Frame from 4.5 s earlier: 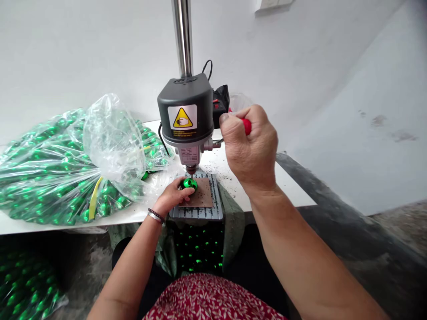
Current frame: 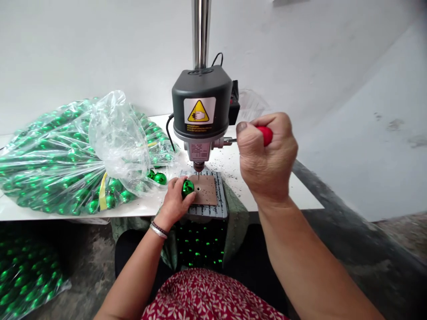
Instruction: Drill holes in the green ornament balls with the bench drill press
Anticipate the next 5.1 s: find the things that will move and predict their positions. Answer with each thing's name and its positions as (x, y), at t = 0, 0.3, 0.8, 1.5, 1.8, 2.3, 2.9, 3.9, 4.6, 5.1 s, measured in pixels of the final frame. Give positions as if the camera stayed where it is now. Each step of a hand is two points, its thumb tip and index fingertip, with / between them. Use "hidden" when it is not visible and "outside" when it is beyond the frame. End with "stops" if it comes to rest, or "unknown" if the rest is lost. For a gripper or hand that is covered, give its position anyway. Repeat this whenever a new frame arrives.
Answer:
drill press lever with red knob: (264, 135) (264, 136) (263, 136) (262, 134) (263, 134) (264, 135) (261, 154) (266, 117) stops
green ornament ball: (187, 188) (188, 188) (191, 187) (195, 180) (196, 181) (199, 185) (200, 185) (199, 187) hidden hidden
green ornament ball: (160, 179) (160, 179) (160, 179) (160, 179) (160, 179) (160, 179) (160, 179) (160, 179) (165, 179) (180, 185)
left hand: (193, 194)/(188, 179) (191, 190)/(190, 180) (194, 194)/(192, 184) (200, 185)/(191, 177) (201, 186)/(193, 177) (202, 193)/(200, 178) (203, 193)/(200, 179) (203, 196)/(199, 180) (168, 184)/(165, 176) (182, 191)/(182, 175)
right hand: (241, 119)/(245, 135) (240, 121)/(245, 135) (240, 120)/(244, 135) (236, 118)/(241, 133) (237, 117)/(241, 133) (237, 120)/(244, 133) (238, 140)/(247, 152) (236, 110)/(247, 127) (241, 107)/(250, 122) (238, 111)/(250, 123)

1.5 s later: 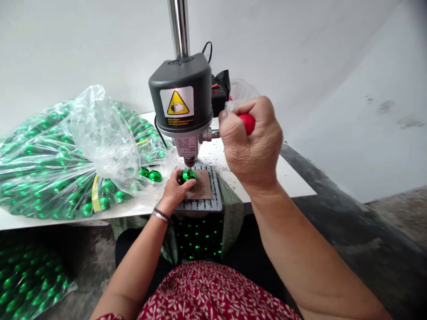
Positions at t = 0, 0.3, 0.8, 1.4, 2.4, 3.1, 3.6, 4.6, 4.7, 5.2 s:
drill press lever with red knob: (246, 124) (247, 123) (248, 124) (246, 144) (249, 105) (251, 107) (249, 109) (247, 109) stops
green ornament ball: (155, 176) (155, 176) (155, 176) (155, 176) (155, 176) (159, 177) (173, 181) (185, 181) (187, 181) (190, 178)
left hand: (194, 181)/(185, 173) (195, 181)/(187, 173) (197, 188)/(194, 173) (198, 188)/(194, 174) (198, 191)/(193, 176) (163, 182)/(159, 174) (176, 187)/(175, 172) (185, 190)/(188, 173) (185, 190)/(190, 173) (192, 186)/(195, 173)
right hand: (219, 108)/(225, 124) (220, 108)/(225, 124) (220, 110)/(229, 124) (222, 132)/(232, 143) (218, 101)/(231, 117) (224, 97)/(234, 112) (221, 101)/(234, 113) (219, 96)/(228, 114) stops

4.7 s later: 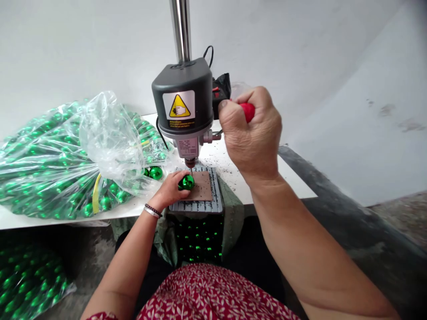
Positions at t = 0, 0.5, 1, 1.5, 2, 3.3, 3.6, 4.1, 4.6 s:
drill press lever with red knob: (247, 112) (245, 113) (248, 112) (249, 126) (245, 146) (246, 122) (247, 113) (247, 114) (245, 117)
green ornament ball: (187, 182) (191, 180) (193, 181) (194, 182) (194, 182) (193, 183) (194, 203) hidden hidden
green ornament ball: (155, 172) (155, 172) (155, 172) (155, 172) (155, 172) (155, 172) (155, 172) (158, 173) (167, 179)
left hand: (185, 191)/(191, 175) (192, 187)/(195, 174) (196, 190)/(197, 174) (197, 191)/(196, 173) (198, 190)/(197, 175) (197, 192)/(197, 176) (191, 202)/(192, 184) (161, 180)/(161, 170) (169, 172)/(175, 176)
right hand: (220, 98)/(228, 116) (221, 98)/(228, 114) (219, 101)/(232, 115) (221, 115)/(234, 126) (222, 136)/(233, 145) (221, 121)/(231, 129) (221, 108)/(234, 115) (220, 110)/(233, 116) (222, 111)/(233, 119)

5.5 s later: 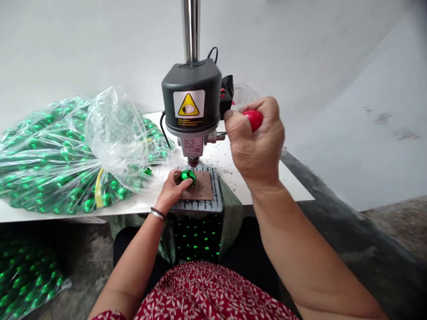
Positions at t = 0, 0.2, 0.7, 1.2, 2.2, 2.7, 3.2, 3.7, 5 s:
drill press lever with red knob: (252, 120) (252, 120) (253, 120) (251, 142) (241, 172) (254, 109) (254, 111) stops
green ornament ball: (188, 178) (190, 178) (194, 180) (194, 181) (194, 181) (189, 205) hidden hidden hidden
green ornament ball: (147, 172) (147, 172) (147, 172) (147, 172) (147, 172) (147, 172) (158, 176) (171, 181) (194, 180)
left hand: (191, 180)/(183, 174) (193, 181)/(186, 173) (197, 188)/(195, 175) (198, 188)/(194, 175) (199, 188)/(194, 175) (182, 186)/(185, 181) unknown
right hand: (228, 107)/(235, 120) (227, 110)/(233, 120) (227, 109)/(234, 122) (227, 132)/(238, 139) (225, 159)/(231, 161) (225, 105)/(239, 113) (227, 102)/(239, 113) (227, 106)/(239, 114) (225, 106)/(238, 116)

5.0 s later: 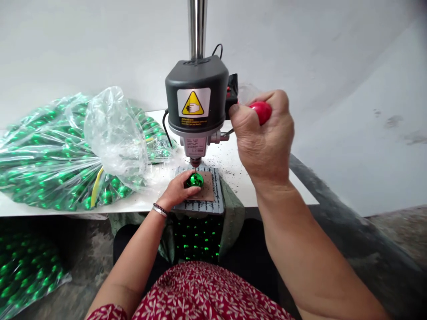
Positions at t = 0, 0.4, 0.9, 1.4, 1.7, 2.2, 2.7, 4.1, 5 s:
drill press lever with red knob: (260, 112) (261, 124) (258, 145) (250, 164) (244, 176) (260, 114) (259, 117) (257, 122) (256, 120)
green ornament ball: (195, 180) (196, 181) (195, 181) (195, 182) (195, 182) (194, 202) hidden hidden hidden
left hand: (198, 188)/(197, 172) (199, 190)/(198, 173) (199, 190)/(196, 172) (200, 190)/(199, 177) (200, 190)/(198, 176) (194, 208)/(200, 188) (136, 176)/(140, 178) (191, 182)/(190, 178) (194, 182)/(192, 172)
right hand: (231, 105)/(245, 116) (232, 115)/(247, 122) (236, 137)/(243, 145) (233, 152)/(237, 157) (229, 162)/(234, 164) (236, 110)/(248, 116) (232, 110)/(246, 116) (232, 109)/(241, 122) (231, 111)/(239, 118)

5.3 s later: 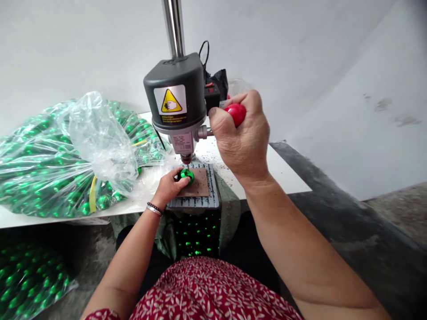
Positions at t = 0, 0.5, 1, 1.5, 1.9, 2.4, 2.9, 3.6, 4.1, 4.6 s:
drill press lever with red knob: (236, 114) (237, 114) (236, 105) (235, 85) (238, 110) (236, 141) (232, 160) (236, 102) (233, 102) (233, 104)
green ornament ball: (187, 176) (184, 175) (188, 176) (188, 178) (187, 179) (187, 179) (185, 179) (182, 190) (181, 238) hidden
left hand: (188, 179)/(186, 170) (188, 181)/(186, 172) (191, 185)/(188, 169) (195, 186)/(192, 169) (195, 187)/(192, 170) (195, 187)/(192, 171) (195, 188)/(192, 171) (193, 198)/(194, 179) (149, 177)/(153, 172) unknown
right hand: (210, 107)/(220, 114) (212, 107)/(223, 114) (211, 97)/(228, 107) (209, 82)/(230, 93) (215, 103)/(230, 112) (218, 134)/(225, 144) (216, 151)/(218, 154) (211, 94)/(225, 105) stops

